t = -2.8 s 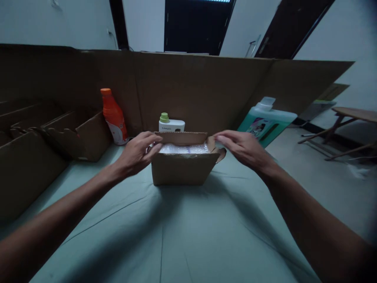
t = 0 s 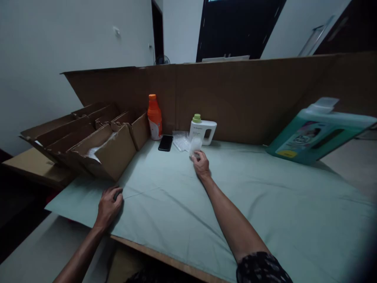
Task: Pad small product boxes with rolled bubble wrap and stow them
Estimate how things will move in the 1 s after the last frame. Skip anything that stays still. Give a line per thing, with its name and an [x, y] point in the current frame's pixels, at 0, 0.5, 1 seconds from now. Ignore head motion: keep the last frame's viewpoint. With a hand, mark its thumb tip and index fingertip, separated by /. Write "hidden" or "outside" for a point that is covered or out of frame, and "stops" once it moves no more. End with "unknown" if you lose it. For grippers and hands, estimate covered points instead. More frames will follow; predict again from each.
curled bubble wrap strip: [195, 146] [190, 164] [177, 213]
right hand: [192, 154]/[193, 152] [192, 160]/[193, 159] [180, 209]/[174, 193]

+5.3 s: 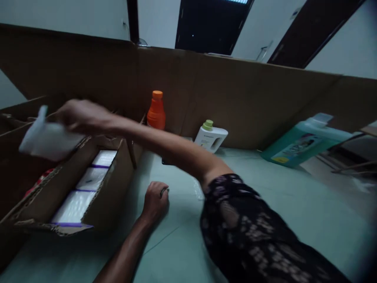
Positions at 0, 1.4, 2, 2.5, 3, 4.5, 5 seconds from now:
small bubble wrap piece: hidden [71, 127] [203, 187] stops
right hand: [73, 129]/[67, 132] [70, 128]/[74, 125] [162, 101]/[164, 103] [35, 114]/[36, 113] [69, 86]/[59, 76] [11, 138]/[14, 135] unknown

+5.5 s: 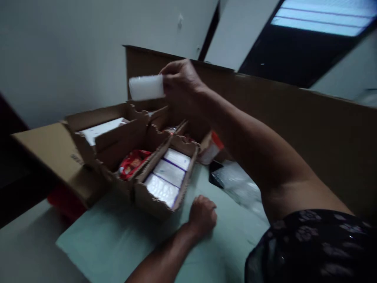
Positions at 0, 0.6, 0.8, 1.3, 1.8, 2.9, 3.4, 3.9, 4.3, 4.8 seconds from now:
cardboard box of white and purple packs: [167, 179] [167, 179] [167, 179] [167, 179] [167, 179] [193, 257] [238, 256] [268, 255] [292, 239] [306, 249]
left hand: [212, 212]/[216, 211] [212, 213]/[218, 215] [212, 214]/[218, 216] [212, 214]/[218, 217] [211, 213]/[217, 214] outside unknown

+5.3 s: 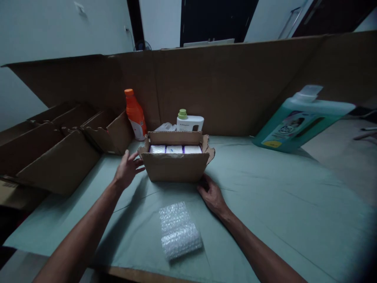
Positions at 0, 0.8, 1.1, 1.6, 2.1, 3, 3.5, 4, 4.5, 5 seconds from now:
large bubble wrap sheet: hidden hidden hidden hidden hidden hidden [150, 139] [114, 153] [133, 219] [168, 227]
curled bubble wrap strip: [180, 231] [161, 242] [174, 238] [168, 218] [162, 222] [130, 168] [127, 160] stops
left hand: [134, 149]/[147, 153] [149, 222]/[156, 206] [154, 225]/[154, 203] [140, 211]/[143, 194] [131, 210]/[133, 190] [124, 165]/[123, 153] [146, 139]/[145, 139] [97, 143]/[102, 143] [112, 193]/[119, 197] [138, 227]/[139, 227]
right hand: [199, 185]/[197, 172] [179, 236]/[170, 233] [186, 210]/[181, 211] [186, 215]/[183, 212] [173, 222]/[168, 205] [155, 197]/[152, 196] [157, 199]/[151, 200] [155, 198]/[151, 199] [160, 209]/[154, 199] [189, 197]/[184, 192]

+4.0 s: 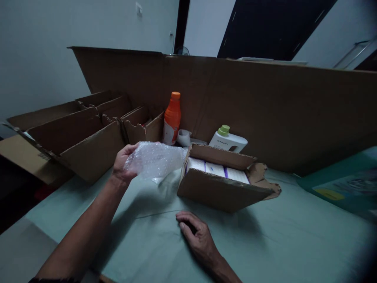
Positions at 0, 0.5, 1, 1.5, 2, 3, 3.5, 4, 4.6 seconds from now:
large bubble wrap sheet: [156, 161] [168, 253] [198, 270] [198, 269] [207, 272] [203, 266] [205, 267] [205, 263] outside
left hand: [140, 145]/[145, 145] [153, 214]/[156, 217] [165, 259]/[164, 257] [178, 254]/[184, 227] outside/[183, 253] outside/[208, 257] outside/[206, 255] [173, 238]/[170, 238] [179, 269]/[181, 251]
right hand: [183, 223]/[178, 222] [200, 249]/[192, 231] [229, 240]/[222, 229] outside/[235, 272] outside outside/[209, 260] outside/[221, 261] [231, 265]/[236, 267] outside

